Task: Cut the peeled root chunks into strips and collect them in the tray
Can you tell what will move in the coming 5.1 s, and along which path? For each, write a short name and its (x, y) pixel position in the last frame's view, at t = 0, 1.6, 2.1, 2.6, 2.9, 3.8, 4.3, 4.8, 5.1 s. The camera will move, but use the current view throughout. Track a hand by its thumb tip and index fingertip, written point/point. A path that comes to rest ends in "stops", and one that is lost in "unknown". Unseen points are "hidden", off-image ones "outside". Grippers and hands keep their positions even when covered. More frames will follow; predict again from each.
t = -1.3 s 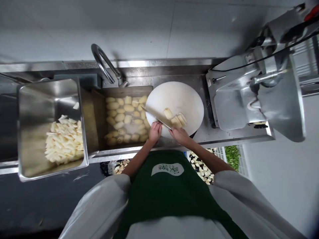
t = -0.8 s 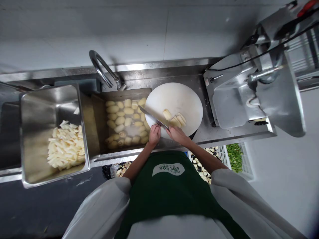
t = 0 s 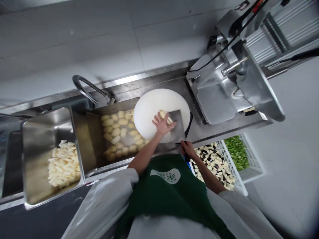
steel cleaver: (178, 131) (136, 132) (166, 129) (163, 130) (166, 130) (166, 128) (166, 128) (161, 127) (162, 116)
peeled potato: hidden hidden hidden hidden (112, 138) (155, 129) (156, 126) (153, 126) (156, 127)
left hand: (175, 123)/(167, 114) (114, 150)/(116, 148) unknown
right hand: (181, 141)/(183, 146) (140, 146)/(148, 149) (167, 144)/(174, 147) (165, 143)/(170, 146) (169, 141)/(173, 144) (174, 139)/(174, 138) (177, 143)/(175, 140) (173, 140)/(170, 137) (175, 130)/(173, 126)

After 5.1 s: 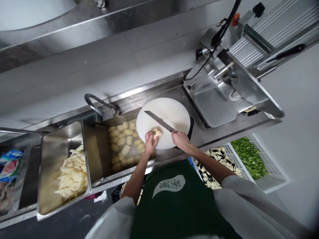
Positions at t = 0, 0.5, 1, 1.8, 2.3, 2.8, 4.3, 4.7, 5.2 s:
steel cleaver: (161, 123) (147, 146) (142, 168) (175, 134) (166, 131) (168, 135) (158, 132) (159, 134) (159, 134)
peeled potato: (157, 133) (154, 136) (149, 139) (152, 134) (154, 132) (154, 133) (154, 128) stops
left hand: (157, 136)/(157, 134) (158, 153)/(149, 139) (119, 204)/(112, 202) unknown
right hand: (174, 135)/(173, 132) (167, 150)/(161, 144) (158, 161)/(152, 158) (182, 145)/(183, 148) (175, 142)/(175, 140) (181, 143)/(182, 143) (168, 139)/(169, 138) (172, 142)/(174, 143) (170, 142)/(172, 142)

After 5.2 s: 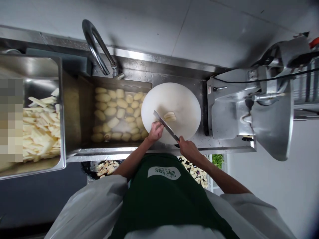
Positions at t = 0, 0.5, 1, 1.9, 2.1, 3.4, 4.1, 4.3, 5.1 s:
steel cleaver: (167, 127) (172, 123) (190, 140) (173, 132) (174, 134) (163, 128) (160, 128) (158, 125) (174, 127)
peeled potato: (165, 121) (164, 123) (167, 122) (166, 125) (167, 126) (165, 125) (164, 126) (177, 125) (177, 125)
left hand: (162, 128)/(164, 125) (167, 128)/(164, 122) (161, 130)/(170, 129) (165, 132)/(164, 128) (165, 131)/(166, 130) (161, 134)/(164, 132) (158, 131)/(160, 130) (159, 133)/(160, 130) (158, 118)/(158, 117)
right hand: (178, 142)/(179, 142) (180, 138)/(181, 138) (196, 155)/(196, 155) (182, 147)/(181, 146) (183, 150)/(182, 148) (170, 141)/(170, 140) (168, 142)/(167, 140) (166, 140)/(166, 138) (179, 139)/(180, 140)

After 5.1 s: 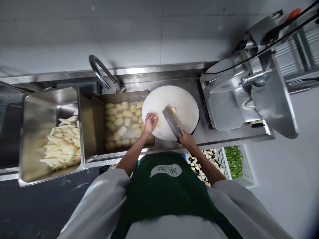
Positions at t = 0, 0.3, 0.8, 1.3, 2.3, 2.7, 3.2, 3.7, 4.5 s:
steel cleaver: (173, 124) (173, 125) (192, 122) (187, 114) (161, 103) (156, 104) (186, 108) (184, 128) (85, 141)
peeled potato: (174, 121) (174, 121) (175, 121) (173, 122) (159, 117) (158, 121) (166, 121) (176, 121) (58, 134)
left hand: (157, 118)/(157, 118) (156, 125)/(157, 124) (174, 112)/(172, 109) (168, 125)/(167, 122) (157, 117)/(158, 118) (157, 118)/(158, 118) (165, 124)/(161, 114) (182, 129)/(179, 117) (78, 131)/(62, 125)
right hand: (179, 134)/(181, 135) (180, 136)/(182, 138) (196, 132)/(196, 133) (189, 128)/(190, 128) (164, 115)/(165, 116) (161, 116)/(162, 117) (186, 117)/(190, 119) (182, 138)/(186, 140) (88, 149)/(91, 147)

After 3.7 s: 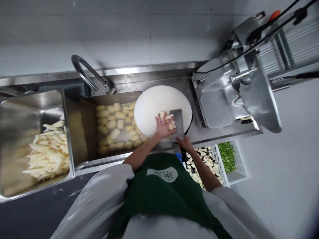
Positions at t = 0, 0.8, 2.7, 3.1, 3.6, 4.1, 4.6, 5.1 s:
steel cleaver: (177, 129) (71, 148) (166, 129) (166, 127) (166, 127) (166, 126) (167, 126) (165, 124)
peeled potato: (169, 122) (38, 143) hidden hidden hidden hidden hidden hidden
peeled potato: hidden hidden (111, 133) (149, 122) (157, 123) stops
left hand: (176, 130)/(172, 118) (63, 138)/(44, 132) (120, 131)/(113, 128) (152, 123)/(149, 117) (158, 123)/(155, 120) (160, 128)/(158, 120) (159, 123)/(160, 123) (160, 124)/(160, 123)
right hand: (176, 138)/(180, 141) (76, 156)/(79, 155) (171, 137)/(172, 139) (171, 137)/(172, 137) (172, 137)/(173, 137) (172, 137)/(173, 138) (175, 139)/(176, 138) (174, 135)/(174, 135)

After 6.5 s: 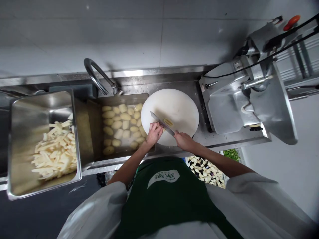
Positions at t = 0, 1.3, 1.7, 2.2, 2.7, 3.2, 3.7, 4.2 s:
steel cleaver: (164, 125) (160, 127) (158, 129) (193, 126) (177, 141) (178, 139) (179, 135) (180, 132)
peeled potato: (162, 127) (162, 126) (163, 126) (166, 124) (153, 125) (154, 128) (163, 127) (171, 130)
left hand: (163, 130)/(164, 129) (159, 133)/(162, 131) (159, 134)/(162, 131) (169, 129)/(168, 123) (150, 115)/(153, 119) (159, 131)/(153, 126) (167, 133)/(162, 126) (174, 135)/(171, 128)
right hand: (175, 139)/(174, 136) (172, 140)/(172, 137) (169, 140)/(169, 139) (196, 140)/(197, 140) (184, 152)/(185, 152) (185, 151)/(185, 151) (186, 147)/(187, 147) (187, 149)/(186, 148)

